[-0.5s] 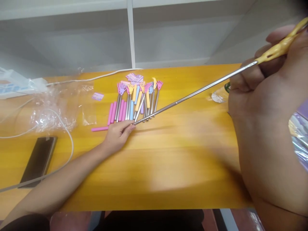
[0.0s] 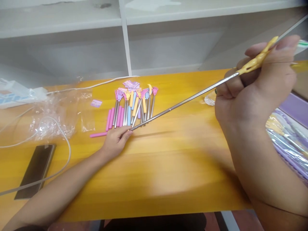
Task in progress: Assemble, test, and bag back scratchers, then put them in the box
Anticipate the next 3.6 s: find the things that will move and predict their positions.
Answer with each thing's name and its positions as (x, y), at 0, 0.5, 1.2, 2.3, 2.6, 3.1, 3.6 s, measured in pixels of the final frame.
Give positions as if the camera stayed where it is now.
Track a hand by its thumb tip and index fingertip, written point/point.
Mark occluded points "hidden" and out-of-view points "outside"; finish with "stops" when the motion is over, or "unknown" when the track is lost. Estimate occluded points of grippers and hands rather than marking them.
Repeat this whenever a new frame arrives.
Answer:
yellow telescopic back scratcher: (180, 104) (170, 108) (139, 131) (141, 131) (141, 130) (143, 131) (153, 123)
left hand: (131, 131)/(133, 133) (132, 131)/(131, 136) (136, 135)/(137, 137) (137, 136)/(141, 132) (137, 136)/(139, 137) (139, 138)/(138, 142) (139, 137)/(135, 142)
right hand: (290, 41)/(247, 57) (241, 54)/(210, 75) (153, 120)/(145, 127) (153, 119)/(146, 128) (153, 118)/(147, 128) (158, 112)/(153, 122) (179, 89)/(171, 104)

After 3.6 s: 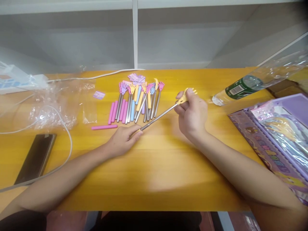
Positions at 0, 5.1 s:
yellow telescopic back scratcher: (158, 118) (189, 109)
right hand: (191, 83)/(179, 99) outside/(267, 76)

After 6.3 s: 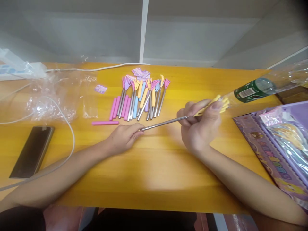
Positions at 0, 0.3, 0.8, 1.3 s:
yellow telescopic back scratcher: (168, 122) (153, 127) (149, 126) (148, 125)
right hand: (218, 100)/(192, 118) (175, 116)/(157, 122) (164, 114)/(152, 125) (164, 113)/(156, 121)

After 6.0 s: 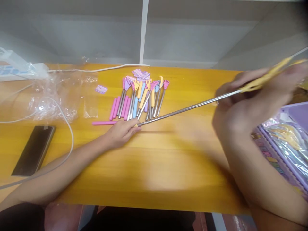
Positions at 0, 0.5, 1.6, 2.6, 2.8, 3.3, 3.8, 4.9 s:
yellow telescopic back scratcher: (193, 107) (171, 117) (149, 126) (147, 150) (148, 150) (150, 148) (151, 148) (172, 133)
narrow clear plastic bag: (91, 98) (91, 98) (91, 98) (91, 98) (91, 98) (91, 98) (93, 101) (153, 94)
left hand: (140, 128)/(136, 131) (141, 129)/(138, 132) (143, 133)/(144, 131) (143, 142)/(140, 144) (143, 139)/(138, 145) (89, 109)/(89, 106) (91, 123)/(95, 116) (154, 140)/(164, 135)
right hand: (276, 71)/(219, 93) (227, 96)/(188, 106) (159, 119)/(148, 126) (144, 133)/(150, 134) (143, 132)/(150, 135) (146, 127)/(150, 132) (146, 126)/(149, 131) (166, 118)/(162, 112)

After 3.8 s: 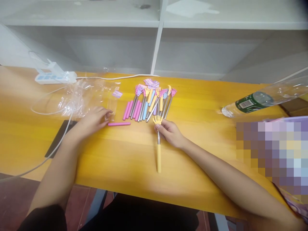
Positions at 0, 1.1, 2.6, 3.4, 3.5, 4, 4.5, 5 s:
yellow telescopic back scratcher: (159, 144) (178, 133) (177, 132) (178, 132) (174, 137) (167, 144) (166, 139) (164, 136)
narrow clear plastic bag: (111, 103) (163, 99) (179, 95) (150, 85) (145, 84) (140, 81) (137, 76) (139, 95)
left hand: (108, 120)/(112, 115) (162, 138)/(171, 133) (159, 128)/(165, 135) (157, 127)/(158, 112) (156, 126)/(156, 108) (157, 126)/(154, 105) (156, 124)/(154, 104) (157, 125)/(157, 106)
right hand: (156, 125)/(158, 131) (173, 118)/(170, 115) (172, 115)/(174, 118) (179, 116)/(169, 118) (171, 121)/(160, 128) (159, 131)/(154, 143) (160, 131)/(162, 139) (160, 129)/(157, 137)

